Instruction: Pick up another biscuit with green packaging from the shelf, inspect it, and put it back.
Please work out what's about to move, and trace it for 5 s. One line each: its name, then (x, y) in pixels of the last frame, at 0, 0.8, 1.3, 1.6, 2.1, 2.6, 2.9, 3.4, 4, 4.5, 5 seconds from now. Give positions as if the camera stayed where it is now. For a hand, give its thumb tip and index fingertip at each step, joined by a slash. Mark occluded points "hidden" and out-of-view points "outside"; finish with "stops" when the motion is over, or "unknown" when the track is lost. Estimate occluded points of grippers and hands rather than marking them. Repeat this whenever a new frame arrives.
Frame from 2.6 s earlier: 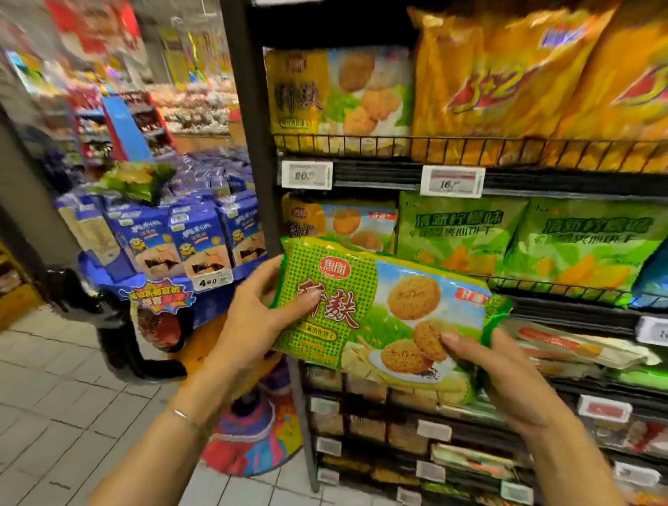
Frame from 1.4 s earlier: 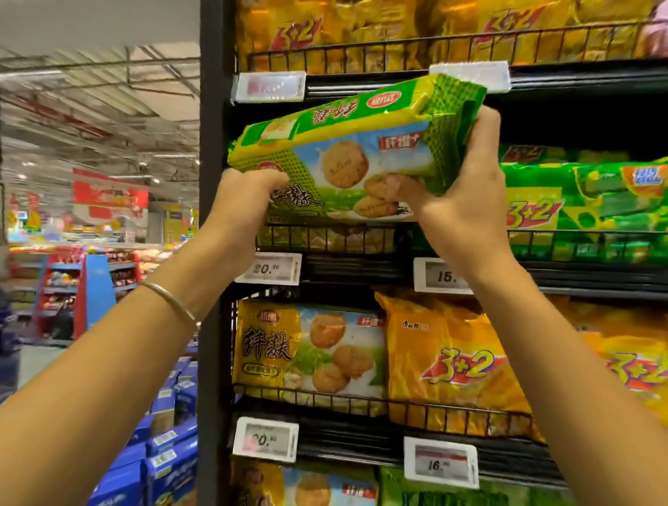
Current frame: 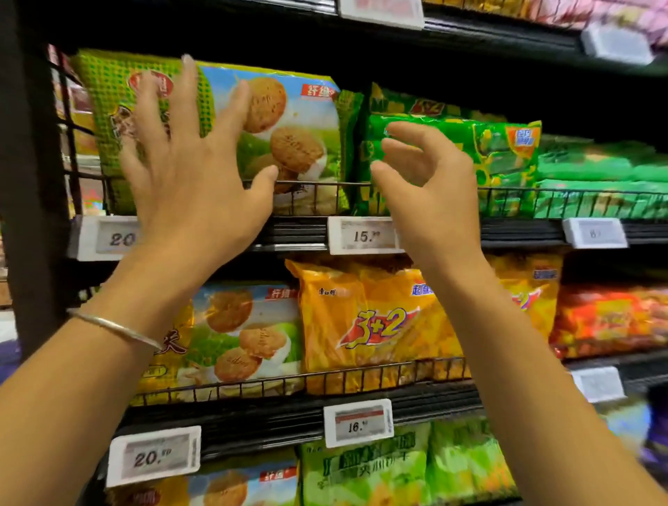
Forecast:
green and blue bran biscuit pack: (217, 138) (266, 142) (266, 142) (266, 142) hidden hidden hidden hidden hidden hidden hidden
large green 3+2 lemon biscuit pack: (459, 167) (458, 166) (511, 90) (509, 249) outside outside outside outside outside outside outside
left hand: (271, 167)/(239, 86) (405, 166)/(378, 164) (453, 116)/(404, 35) (458, 304)/(410, 242) outside outside outside outside outside outside outside
right hand: (375, 165)/(387, 129) (536, 159)/(519, 156) (591, 111)/(599, 69) (614, 231)/(592, 192) outside outside outside outside outside outside outside

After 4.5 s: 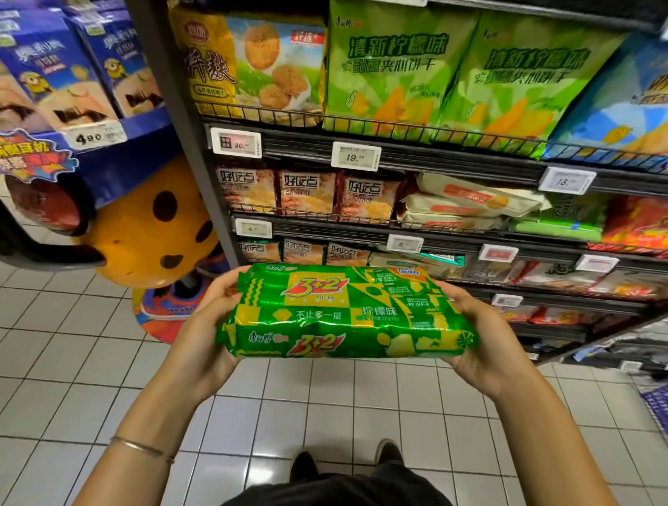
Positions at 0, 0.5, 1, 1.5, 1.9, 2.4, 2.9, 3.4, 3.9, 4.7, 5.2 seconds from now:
large green 3+2 lemon biscuit pack: (344, 311) (337, 311) (324, 312) (325, 319) (324, 322) (362, 317) (338, 337) (341, 334) (285, 256) (282, 283) (307, 288)
left hand: (245, 296)/(259, 269) (242, 306)/(261, 296) (242, 317)/(262, 307) (283, 348)/(316, 363) (281, 355)/(315, 375) (282, 337)/(316, 353) (306, 322)/(340, 334) (309, 354)/(337, 338) (309, 334)/(290, 272) (251, 288)/(273, 276) (295, 311)/(280, 261)
right hand: (444, 312)/(417, 284) (429, 308)/(410, 294) (419, 281)/(406, 259) (394, 268)/(380, 253) (395, 265)/(381, 253) (419, 255)/(398, 256) (403, 265)/(362, 297) (397, 256)/(356, 268) (340, 322)/(340, 295) (372, 292)/(369, 281) (369, 302)/(340, 304)

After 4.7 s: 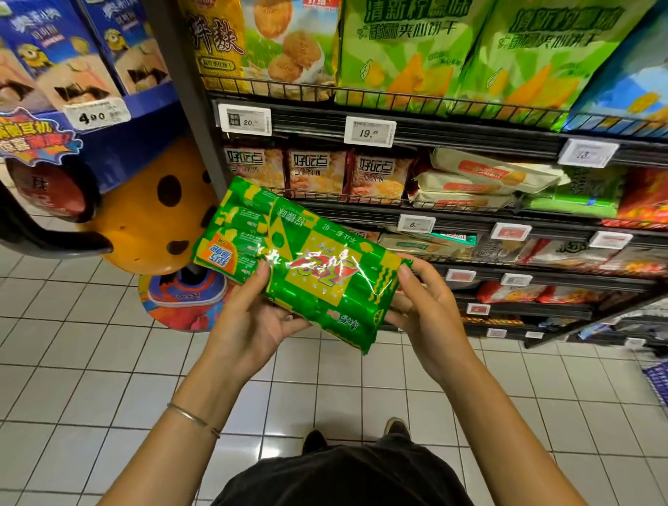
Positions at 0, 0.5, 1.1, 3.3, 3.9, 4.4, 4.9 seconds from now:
large green 3+2 lemon biscuit pack: (301, 263) (328, 267) (316, 268) (348, 307) (338, 318) (342, 314) (359, 287)
left hand: (270, 268)/(290, 257) (321, 289)/(298, 240) (299, 267)/(291, 245) (257, 277)/(300, 280) unknown
right hand: (395, 270)/(389, 260) (391, 280)/(360, 283) (387, 280)/(345, 319) (430, 279)/(405, 270) (429, 268)/(403, 263) (428, 272)/(403, 266) (420, 290)/(402, 286)

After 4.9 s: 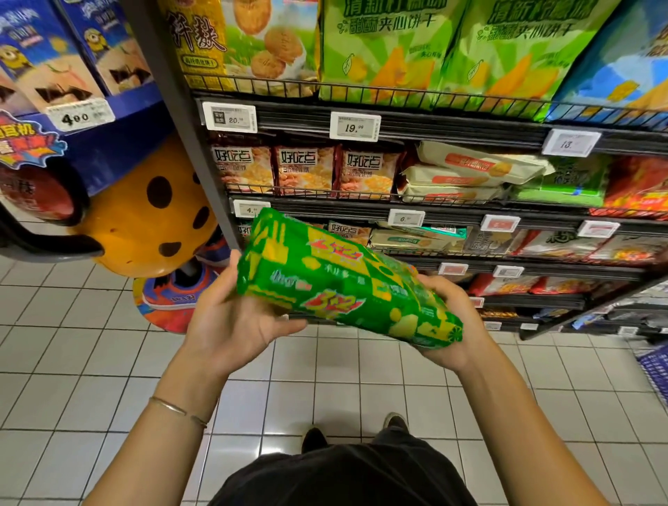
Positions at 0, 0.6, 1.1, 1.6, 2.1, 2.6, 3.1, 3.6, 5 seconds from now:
large green 3+2 lemon biscuit pack: (347, 280) (344, 266) (352, 283) (353, 274) (361, 291) (339, 270) (326, 258) (329, 258) (349, 268)
left hand: (248, 248)/(294, 249) (246, 254)/(298, 259) (298, 239)/(315, 236) (340, 285)/(330, 238) (333, 333)/(339, 265) (288, 290)/(301, 250) (265, 276)/(297, 265) (271, 275)/(312, 272) (271, 274)/(303, 254)
right hand: (408, 281)/(389, 278) (411, 276)/(387, 290) (383, 315)/(358, 325) (376, 301)/(360, 299) (389, 265)/(375, 240) (404, 246)/(394, 237) (410, 217)/(386, 202) (414, 209)/(400, 208) (425, 256)/(402, 257)

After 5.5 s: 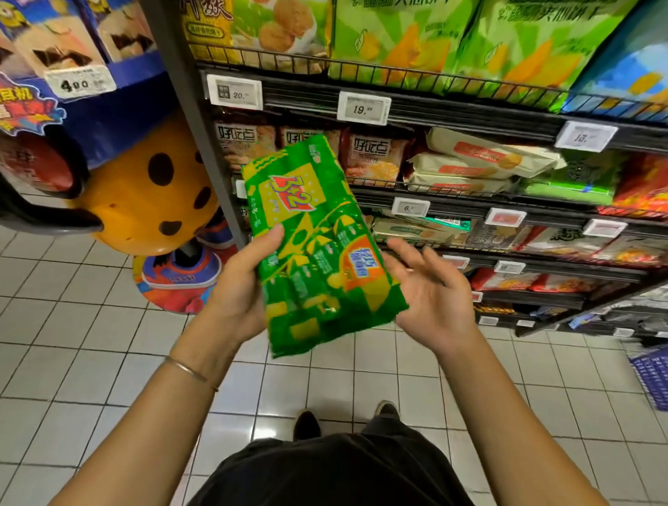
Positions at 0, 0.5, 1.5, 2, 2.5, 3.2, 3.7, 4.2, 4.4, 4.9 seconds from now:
large green 3+2 lemon biscuit pack: (318, 245) (329, 264) (320, 230) (354, 302) (402, 282) (407, 184) (435, 214) (533, 66) outside hidden
left hand: (296, 235)/(317, 229) (294, 252)/(336, 283) (293, 229)/(304, 222) (343, 255)/(367, 269) (403, 322)/(373, 257) (418, 230)/(401, 206) (369, 163)/(404, 180) (458, 8)/(488, 8) outside unknown
right hand: (409, 247)/(379, 241) (362, 273)/(364, 227) (383, 251)/(362, 246) (375, 286)/(375, 216) (431, 275)/(437, 234) (508, 189)/(480, 176) (538, 177)/(509, 187) outside/(624, 34) outside unknown

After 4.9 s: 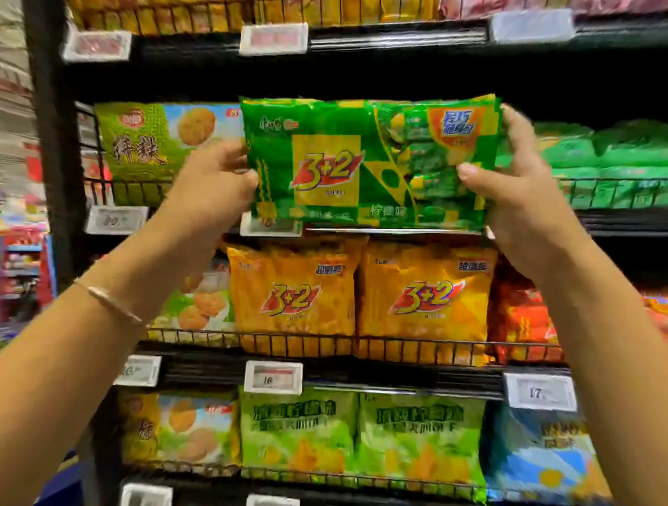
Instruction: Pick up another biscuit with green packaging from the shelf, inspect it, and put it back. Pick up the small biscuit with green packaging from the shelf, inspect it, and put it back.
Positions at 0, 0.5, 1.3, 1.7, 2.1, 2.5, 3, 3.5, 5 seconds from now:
large green 3+2 lemon biscuit pack: (369, 164) (365, 135) (360, 166) (357, 164) (351, 163) (350, 162) (350, 162) (350, 162) hidden
small light green 3+2 cracker pack: (555, 150) (555, 150) (555, 150) (555, 150) (555, 150) (555, 150) (556, 146) (657, 136) outside
left hand: (262, 180)/(287, 157) (288, 135)/(268, 115) (250, 137)/(222, 111) (275, 140)/(233, 123) (302, 161)/(255, 119) (430, 174)/(413, 138) (517, 158)/(471, 132) (590, 155)/(559, 107) outside
right hand: (456, 175)/(478, 111) (432, 143)/(447, 96) (403, 137)/(429, 113) (407, 140)/(444, 119) (406, 148)/(440, 123) (550, 129)/(571, 107) (566, 144)/(582, 117) outside outside

